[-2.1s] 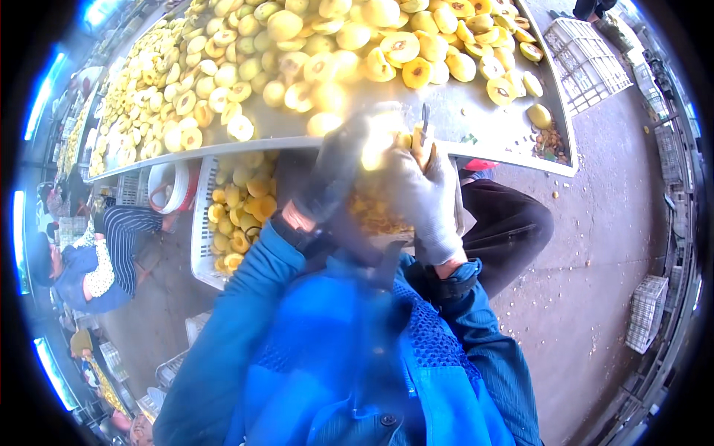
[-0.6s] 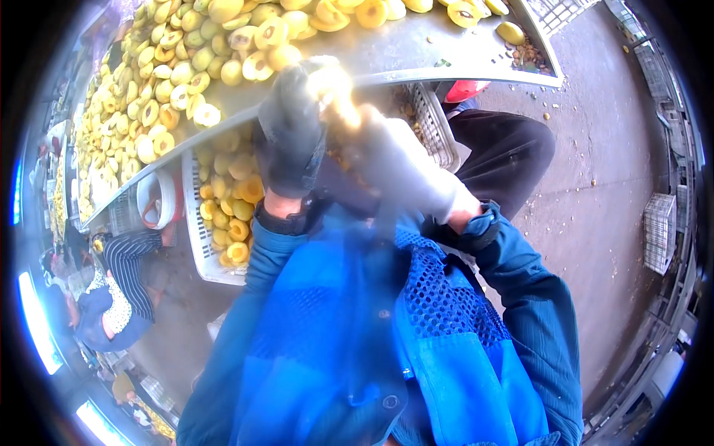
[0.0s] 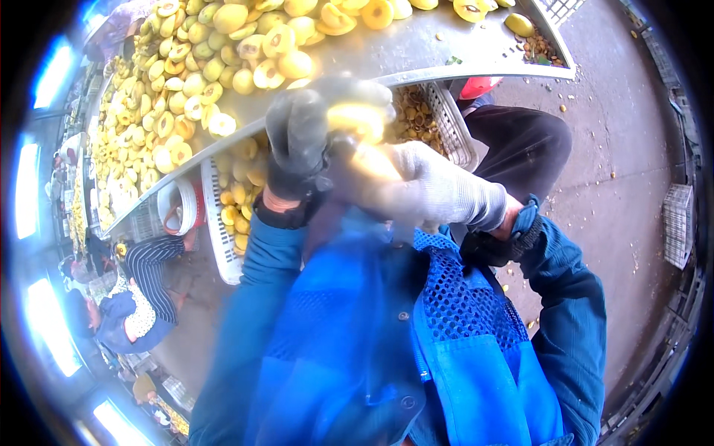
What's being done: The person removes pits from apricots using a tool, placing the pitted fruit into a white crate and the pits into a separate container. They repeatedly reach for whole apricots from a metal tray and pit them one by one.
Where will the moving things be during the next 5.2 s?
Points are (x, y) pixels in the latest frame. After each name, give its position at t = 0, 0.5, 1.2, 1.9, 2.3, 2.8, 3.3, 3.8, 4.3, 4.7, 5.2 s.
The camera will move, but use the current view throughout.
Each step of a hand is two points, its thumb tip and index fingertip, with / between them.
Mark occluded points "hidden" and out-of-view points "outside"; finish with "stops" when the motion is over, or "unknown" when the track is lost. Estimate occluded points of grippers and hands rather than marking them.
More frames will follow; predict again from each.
wooden-handled pitting tool: (371, 162) (405, 141) (409, 156) (385, 111) (368, 123) (371, 128) (371, 142) (368, 155) (359, 116) (405, 152) (304, 177)
yellow apricot half: (356, 119) (302, 121) hidden hidden hidden hidden hidden hidden hidden hidden hidden
yellow apricot half: (299, 85) (299, 85) (305, 87) (336, 87) (346, 102) (346, 105) (352, 107) (361, 102) (341, 100) (236, 167) hidden
left hand: (322, 107)/(357, 91) (271, 127)/(291, 106) (322, 86)/(294, 88) (331, 73)/(341, 48) (334, 96)/(325, 60) (367, 106)/(324, 61) (359, 98)/(326, 56) (367, 89)/(331, 56) (317, 102)/(312, 77) (224, 165)/(223, 157) (184, 118)/(209, 88)
right hand: (371, 188)/(359, 183) (406, 148)/(413, 142) (409, 162)/(411, 156) (380, 139)/(379, 112) (360, 162)/(355, 132) (359, 165)/(363, 126) (360, 174)/(371, 155) (379, 195)/(368, 201) (344, 132)/(346, 101) (401, 168)/(401, 153) (295, 208)/(290, 176)

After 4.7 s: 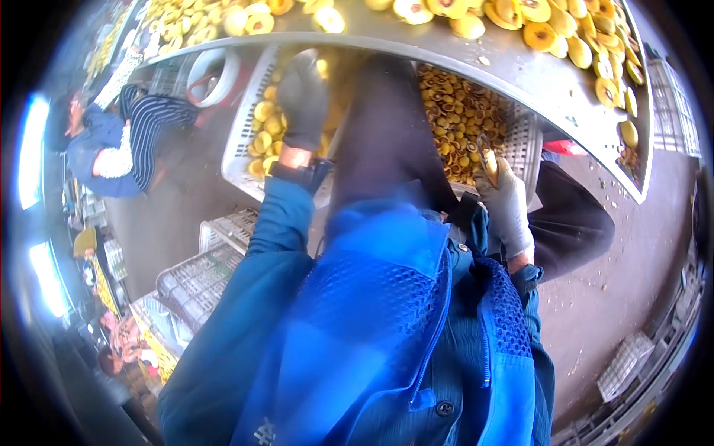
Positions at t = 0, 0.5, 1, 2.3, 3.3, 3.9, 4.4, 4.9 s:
wooden-handled pitting tool: (490, 163) (417, 127) (455, 122) (500, 159) (530, 102) (493, 112) (500, 115) (501, 116)
yellow apricot half: (447, 4) (447, 4) (447, 4) (447, 4) (485, 95) (502, 83) (513, 90) (514, 97)
left hand: (316, 59)/(317, 50) outside outside (448, 22)/(434, 8) (480, 100)/(491, 55) (503, 62)/(513, 60) (514, 67)/(530, 68) (515, 65)/(520, 57)
right hand: (479, 173)/(485, 160) (391, 151)/(398, 116) (418, 145)/(410, 119) (483, 167)/(479, 157) (520, 110)/(524, 89) (449, 170)/(481, 127) (467, 134)/(500, 131) (473, 142)/(503, 139)

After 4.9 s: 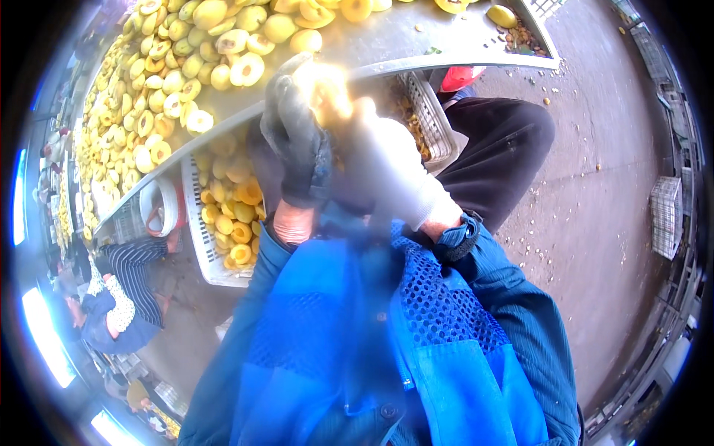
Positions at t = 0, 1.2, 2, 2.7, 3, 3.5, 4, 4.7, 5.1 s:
wooden-handled pitting tool: (340, 108) (343, 139) (394, 149) (393, 153) (402, 137) (350, 111) (344, 125) (362, 129) (409, 140)
yellow apricot half: (324, 90) (340, 106) (242, 161) hidden hidden hidden hidden hidden hidden
yellow apricot half: (306, 42) (306, 42) (306, 42) (313, 42) (308, 46) (324, 90) (329, 89) (313, 86) (228, 211)
left hand: (279, 78)/(302, 56) (305, 68)/(345, 72) (227, 149)/(232, 137) (335, 47)/(311, 42) (294, 52)/(294, 40) (290, 83)/(309, 63) (320, 89)/(315, 58) (321, 105)/(295, 71) (212, 211)/(217, 210)
right hand: (332, 147)/(358, 124) (348, 171)/(351, 151) (395, 156)/(397, 150) (397, 168)/(399, 152) (396, 152)/(397, 144) (368, 143)/(363, 129) (347, 154)/(347, 137) (361, 145)/(356, 147) (402, 156)/(399, 137)

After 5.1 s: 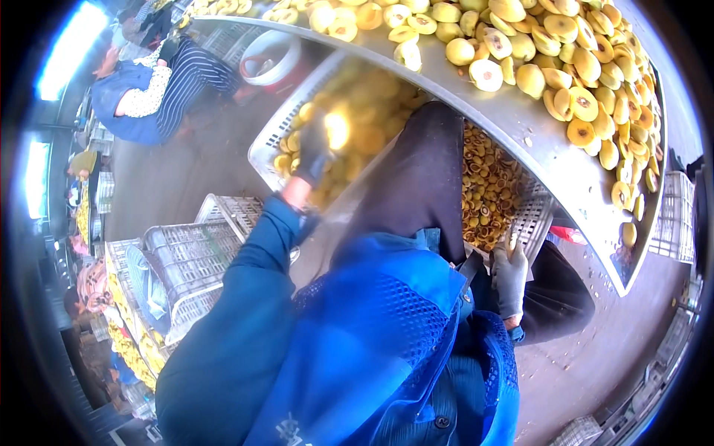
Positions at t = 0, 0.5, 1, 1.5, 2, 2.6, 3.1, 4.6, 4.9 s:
wooden-handled pitting tool: (511, 242) (496, 242) (525, 236) (545, 207) (535, 206) (515, 199) (509, 205) (533, 214) (532, 204)
yellow apricot half: hidden hidden (555, 110) (551, 179) (525, 176) (527, 186) (529, 201) (514, 199) (510, 234)
left hand: (329, 118)/(329, 119) (527, 102)/(530, 73) (558, 104)/(558, 90) (560, 162)/(567, 138) (518, 138)/(541, 138) (528, 137)/(542, 159) (554, 172)/(552, 185) (495, 175)/(533, 170) (488, 265)/(550, 200)
right hand: (498, 247)/(506, 231) (486, 246)/(492, 245) (517, 234)/(518, 228) (532, 201)/(528, 188) (523, 217)/(537, 196) (486, 210)/(511, 216) (494, 214)/(503, 211) (512, 231)/(504, 220) (499, 251)/(487, 251)

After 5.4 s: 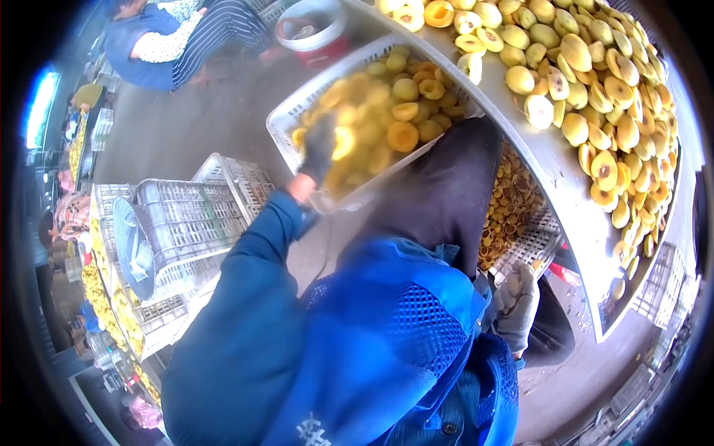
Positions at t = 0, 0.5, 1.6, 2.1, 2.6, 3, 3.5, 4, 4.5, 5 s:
wooden-handled pitting tool: (535, 266) (529, 274) (583, 251) (567, 246) (555, 237) (559, 253) (558, 273) (550, 294) (555, 288) (546, 254)
yellow apricot half: (604, 171) (604, 171) (580, 219) (575, 222) (582, 230) (591, 247) (598, 273) (581, 274) (571, 226) (532, 196)
left hand: (331, 115)/(336, 114) (502, 109)/(512, 80) (569, 225)/(589, 215) (582, 216)/(590, 203) (586, 229)/(592, 220) (598, 245)/(604, 235) (596, 276)/(613, 262) (579, 285)/(589, 280) (560, 219)/(585, 189) (526, 186)/(534, 165)
right hand: (530, 264)/(517, 263) (518, 272)/(513, 280) (573, 250)/(584, 240) (545, 254)/(568, 252) (523, 251)/(550, 241) (539, 266)/(549, 263) (544, 286)/(544, 273) (532, 317)/(516, 310) (542, 305)/(535, 291) (531, 252)/(540, 244)

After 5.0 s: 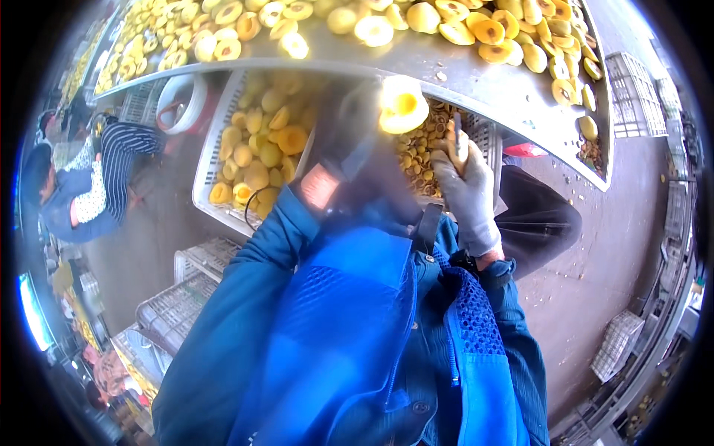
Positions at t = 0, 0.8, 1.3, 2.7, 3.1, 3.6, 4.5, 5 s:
wooden-handled pitting tool: (456, 145) (448, 119) (480, 171) (474, 178) (506, 114) (463, 114) (492, 156) (455, 181)
yellow apricot half: (402, 107) (298, 134) (248, 165) hidden hidden hidden hidden hidden
yellow apricot half: hidden hidden hidden (485, 51) (478, 104) (466, 87) (490, 116) (319, 107)
left hand: (386, 105)/(381, 82) (297, 155)/(291, 122) (230, 155)/(241, 154) (483, 43)/(482, 32) (478, 110)/(487, 83) (476, 105)/(470, 64) (506, 104)/(510, 82) (321, 93)/(320, 79)
right hand: (438, 155)/(444, 141) (431, 125)/(431, 121) (465, 173)/(467, 164) (466, 186)/(468, 180) (488, 111)/(488, 101) (454, 131)/(468, 102) (487, 184)/(472, 194) (454, 183)/(459, 176)

